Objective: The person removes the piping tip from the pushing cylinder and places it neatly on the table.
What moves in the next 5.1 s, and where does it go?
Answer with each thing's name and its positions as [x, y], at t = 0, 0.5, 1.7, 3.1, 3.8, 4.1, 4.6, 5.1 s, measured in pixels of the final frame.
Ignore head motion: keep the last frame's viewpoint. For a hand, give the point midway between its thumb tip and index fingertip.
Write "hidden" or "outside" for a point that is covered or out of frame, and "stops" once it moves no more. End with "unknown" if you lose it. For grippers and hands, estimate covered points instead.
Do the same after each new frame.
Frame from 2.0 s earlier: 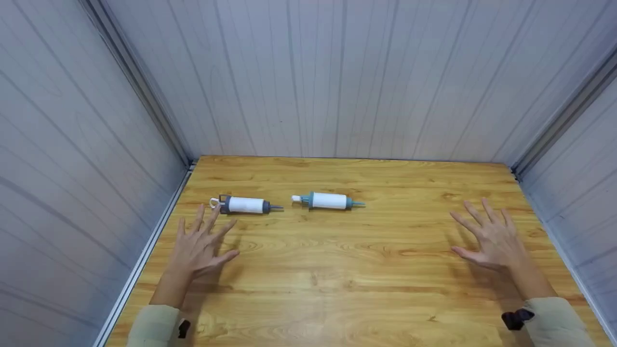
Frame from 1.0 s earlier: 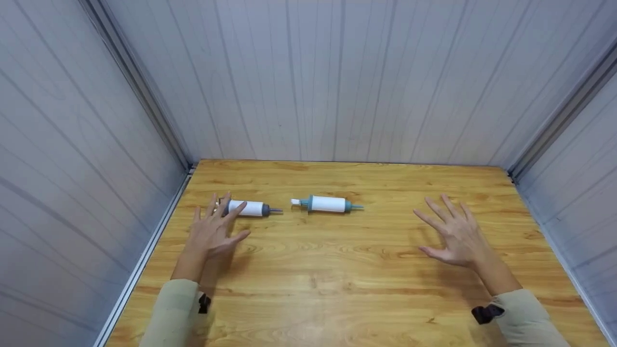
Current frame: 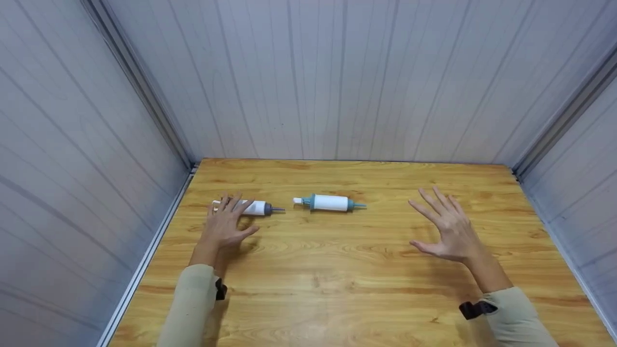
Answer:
white piping cylinder with gray handle: [247, 207] [247, 207] [244, 220] [256, 215] [267, 215] [274, 217] [282, 215] [295, 216]
gray piping tip with screw collar: [272, 209] [272, 209] [271, 220] [284, 213] [297, 211] [304, 213] [314, 212] [327, 213]
left hand: [252, 211] [252, 212] [243, 219] [254, 213] [267, 213] [274, 214] [283, 214] [297, 213]
right hand: [407, 221] [405, 218] [415, 205] [404, 207] [399, 209] [399, 210] [392, 212] [382, 213]

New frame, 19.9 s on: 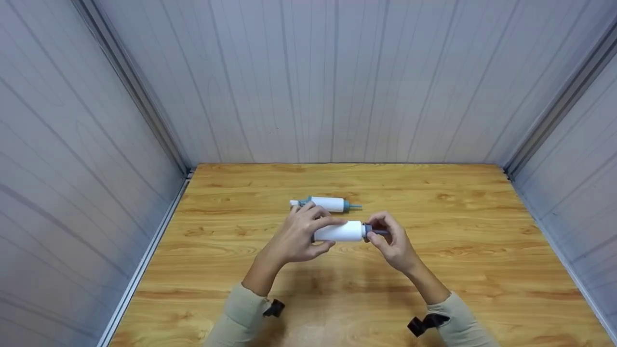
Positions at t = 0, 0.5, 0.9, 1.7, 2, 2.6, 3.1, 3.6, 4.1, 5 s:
white piping cylinder with gray handle: [334, 231] [334, 231] [331, 229] [312, 219] [306, 220] [293, 225] [289, 232] [290, 235] stops
left hand: [337, 230] [337, 230] [333, 228] [313, 217] [307, 218] [293, 223] [287, 230] [288, 233] [288, 233] [296, 234]

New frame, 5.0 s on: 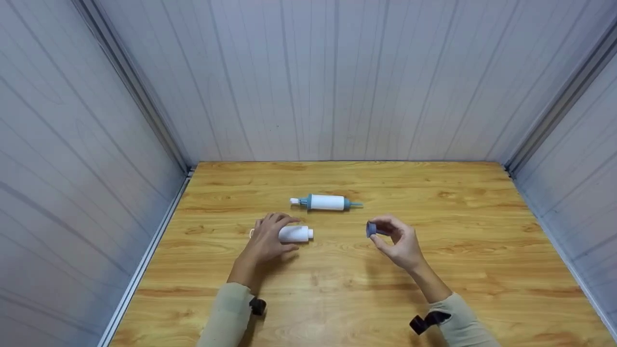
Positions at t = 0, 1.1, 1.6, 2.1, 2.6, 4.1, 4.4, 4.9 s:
gray piping tip with screw collar: [373, 228] [364, 224] [360, 223] [356, 222] [351, 223] stops
left hand: [296, 232] [324, 212] [337, 215] [343, 219] [344, 221] [338, 217] stops
right hand: [368, 228] [359, 224] [355, 222] [352, 220] [348, 223] [355, 224] stops

